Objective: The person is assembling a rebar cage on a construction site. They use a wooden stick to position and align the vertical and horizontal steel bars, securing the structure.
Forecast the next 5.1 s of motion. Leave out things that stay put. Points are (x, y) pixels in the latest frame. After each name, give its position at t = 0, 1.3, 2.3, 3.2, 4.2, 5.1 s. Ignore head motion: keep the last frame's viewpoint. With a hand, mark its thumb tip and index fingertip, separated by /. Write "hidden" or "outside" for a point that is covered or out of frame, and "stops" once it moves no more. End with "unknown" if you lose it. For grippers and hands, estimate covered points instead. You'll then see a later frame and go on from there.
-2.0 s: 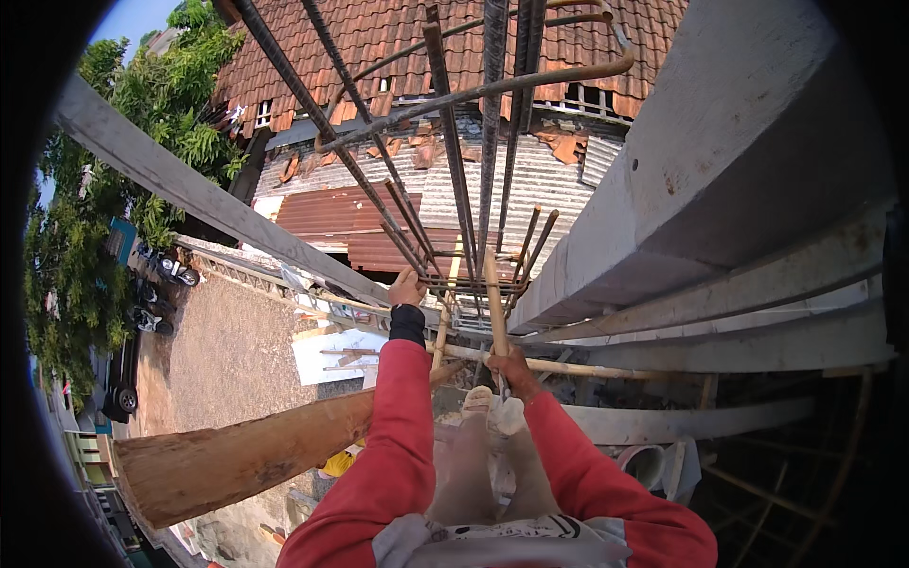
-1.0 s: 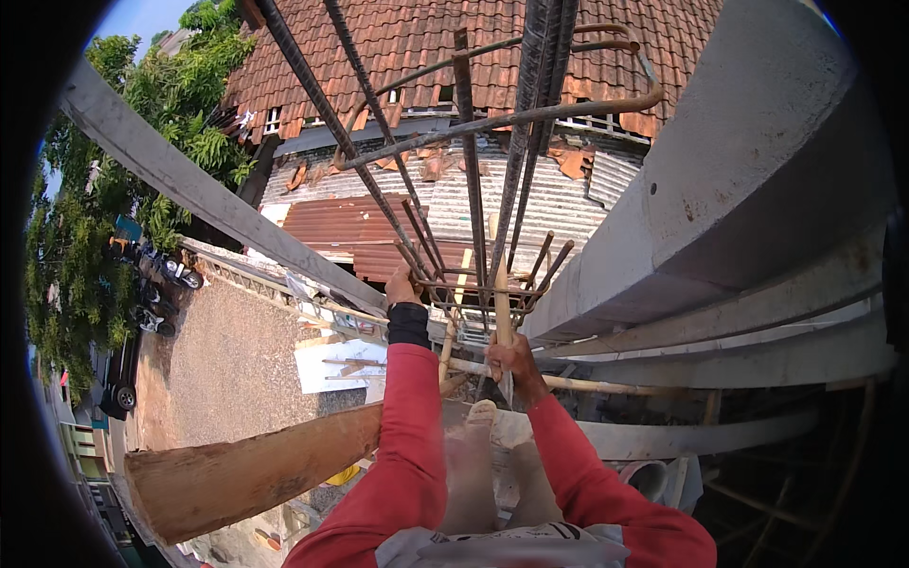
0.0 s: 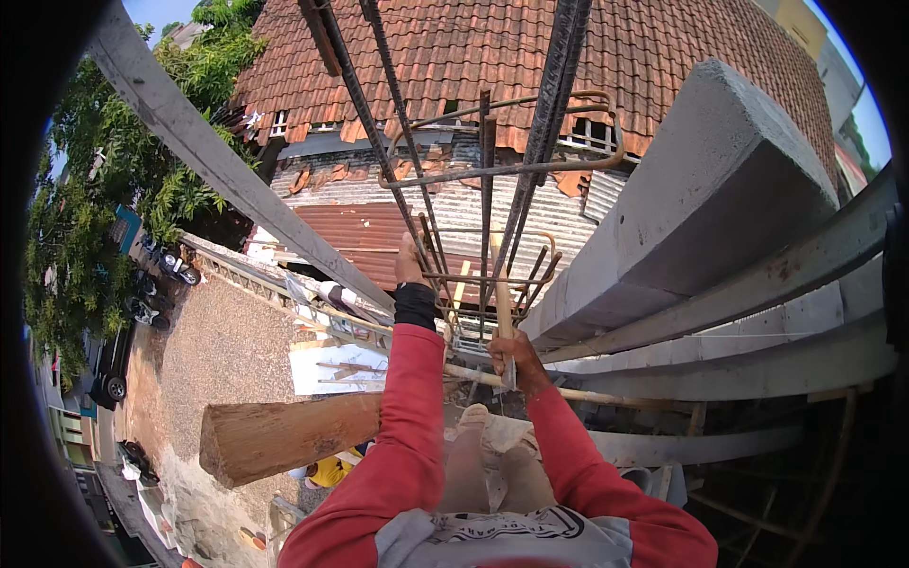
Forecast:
wooden-handled hatchet: (504, 315) (517, 297) (517, 306) (514, 377) (530, 368) (560, 330)
rectangular rebar stirrup: (490, 258) (495, 216) (500, 203) (493, 149) (498, 145) (503, 190)
rectangular rebar stirrup: (504, 143) (504, 143) (504, 143) (504, 143) (504, 121) (506, 124)
left hand: (402, 233)/(420, 230) (393, 182)/(411, 182) (392, 182)/(409, 182) (352, 101)/(386, 95) (373, 106)/(391, 108) (363, 97)/(389, 87)
right hand: (490, 341)/(494, 339) (503, 325)/(507, 322) (503, 343)/(506, 341) (524, 450)/(532, 428) (545, 424)/(550, 405) (541, 374)/(537, 367)

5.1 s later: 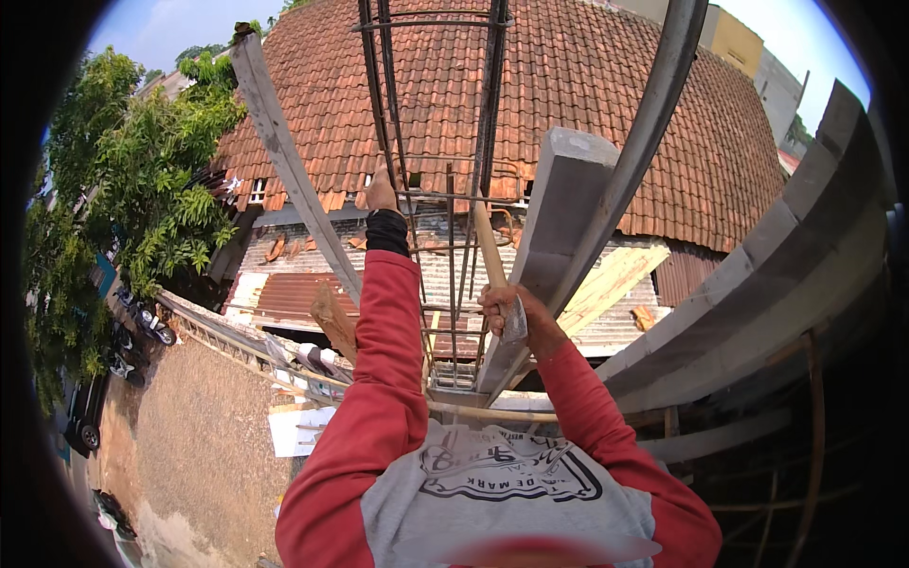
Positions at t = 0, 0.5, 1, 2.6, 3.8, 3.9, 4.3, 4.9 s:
wooden-handled hatchet: (496, 273) (500, 237) (505, 316) (520, 407) (492, 378) stops
rectangular rebar stirrup: (462, 224) (461, 193) (456, 236) stops
rectangular rebar stirrup: (462, 182) (457, 167) (461, 167) (494, 158) stops
left hand: (376, 165)/(391, 159) (374, 152)/(389, 147) (373, 163)/(391, 160) (411, 339)/(409, 337) (412, 316)/(412, 317) stops
right hand: (489, 296)/(488, 300) (494, 258)/(491, 258) (499, 361)/(500, 355) (532, 432)/(534, 430) (494, 402)/(496, 402) (495, 402)/(497, 403) (491, 407)/(498, 400) (494, 406)/(502, 397)

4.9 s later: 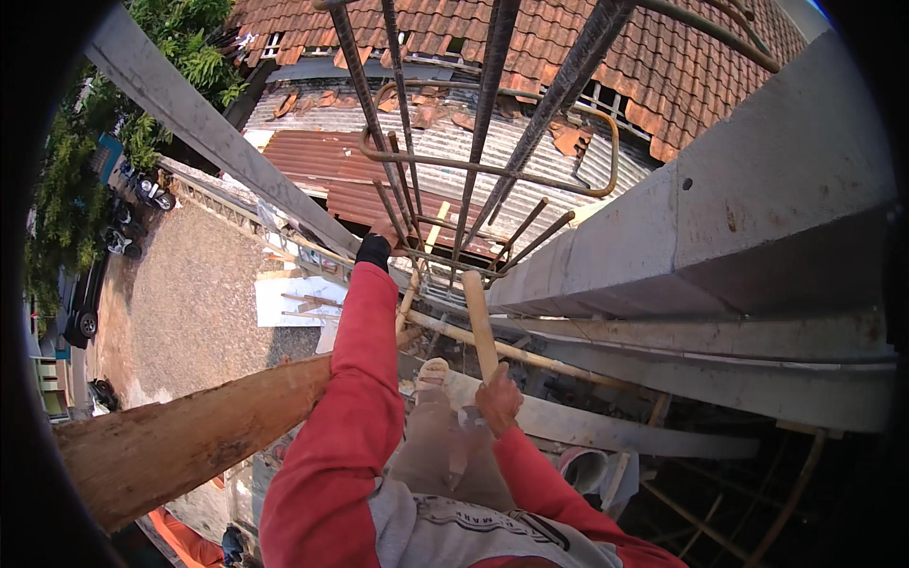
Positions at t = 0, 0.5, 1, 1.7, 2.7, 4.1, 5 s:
wooden-handled hatchet: (486, 348) (488, 348) (495, 354) (507, 388) (484, 313) (480, 300) (476, 280)
left hand: (406, 224)/(410, 219) (400, 225)/(405, 225) (451, 259)/(457, 263) (476, 259)/(482, 262) (398, 242)/(403, 239) (399, 241)/(397, 240) (399, 215)/(404, 209)
right hand: (485, 386)/(499, 375) (489, 385)/(502, 375) (496, 388)/(509, 379) (505, 418)/(518, 408) (479, 336)/(494, 326) (472, 320)/(487, 311) (468, 314)/(483, 303)

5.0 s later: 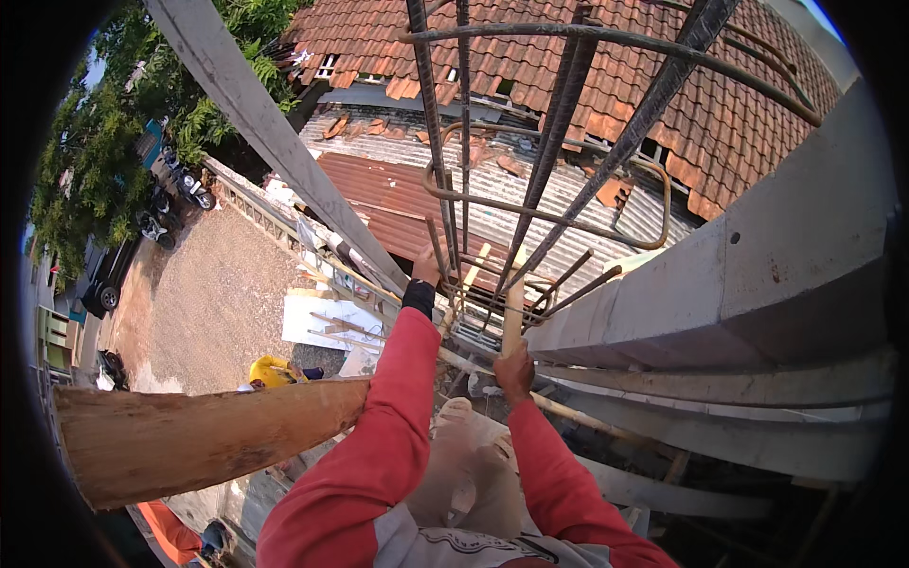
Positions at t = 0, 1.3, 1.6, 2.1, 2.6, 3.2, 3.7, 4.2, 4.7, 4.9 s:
wooden-handled hatchet: (513, 324) (507, 329) (515, 334) (515, 395) (527, 343) (502, 408) (510, 356) (507, 340) (508, 334) (503, 365)
rectangular rebar stirrup: (496, 287) (494, 294) (499, 291) (494, 307) stops
left hand: (444, 250)/(449, 245) (436, 248)/(447, 250) (446, 294)/(448, 287) (432, 276)/(433, 271) (443, 262)/(449, 266) (454, 285)/(442, 269) (508, 275)/(532, 225) (515, 200)/(553, 234) (538, 223)/(553, 239) (536, 220)/(551, 237)
right hand: (502, 356)/(517, 347) (489, 353)/(495, 346) (497, 360)/(507, 351) (494, 426)/(505, 417) (501, 372)/(506, 373) (486, 436)/(500, 425) (494, 390)/(503, 383) (489, 365)/(493, 364) (489, 356)/(494, 355) (484, 397)/(491, 391)

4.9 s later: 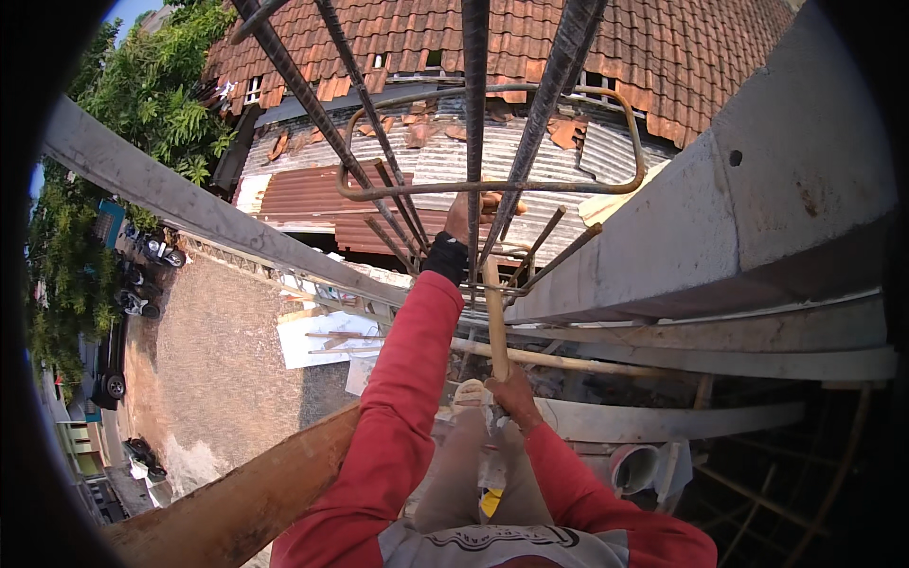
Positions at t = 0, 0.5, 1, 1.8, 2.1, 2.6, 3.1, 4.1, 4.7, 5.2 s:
wooden-handled hatchet: (498, 344) (500, 371) (513, 331) (504, 366) (503, 327) (506, 302) (508, 304) (456, 314) (453, 309) (467, 306)
rectangular rebar stirrup: (473, 285) (473, 285) (473, 285) (473, 285) (473, 285) (478, 278) (478, 274) (464, 275) (461, 263) (470, 261)
left hand: (488, 184)/(511, 198) (490, 181)/(512, 197) (493, 189)/(513, 203) (495, 194)/(508, 209) (491, 192)/(509, 207) (492, 191)/(507, 208) (434, 250)/(442, 238) (400, 254)/(409, 260) (371, 225)/(383, 226) (397, 232)/(404, 227)
right hand: (488, 381)/(494, 373) (480, 400)/(487, 388) (489, 371)/(494, 369) (499, 403)/(515, 390) (501, 359)/(516, 345) (496, 319)/(508, 312) (494, 329)/(498, 326) (449, 356)/(449, 354) (440, 341)/(441, 343) (451, 346)/(457, 345)

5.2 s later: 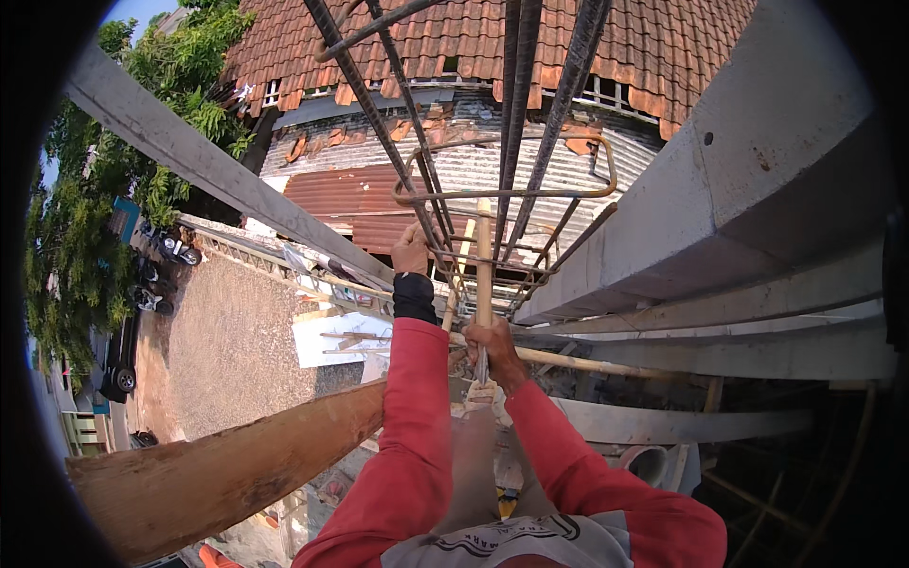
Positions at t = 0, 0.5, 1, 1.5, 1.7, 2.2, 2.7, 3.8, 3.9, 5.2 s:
wooden-handled hatchet: (484, 295) (523, 352) (527, 306) (482, 368) (464, 284) (460, 269) (560, 302) (529, 363) (530, 364) (532, 354)
rectangular rebar stirrup: (487, 256) (483, 261) (485, 254) (482, 259) (486, 240) (487, 197) (495, 187) (495, 200) stops
left hand: (419, 226)/(426, 221) (415, 227)/(422, 225) (403, 224)/(418, 228) (402, 230)/(409, 232) (381, 267)/(386, 257) (413, 324)/(420, 320) (443, 338)/(449, 334) (435, 254)/(432, 252) (435, 255)/(433, 252) (433, 253)/(436, 240)
right hand: (468, 333)/(473, 333) (506, 383)/(509, 382) (510, 329)/(516, 330) (479, 403)/(484, 399) (456, 330)/(459, 330) (455, 335)/(457, 329) (533, 363)/(536, 360) (519, 399)/(522, 402) stops

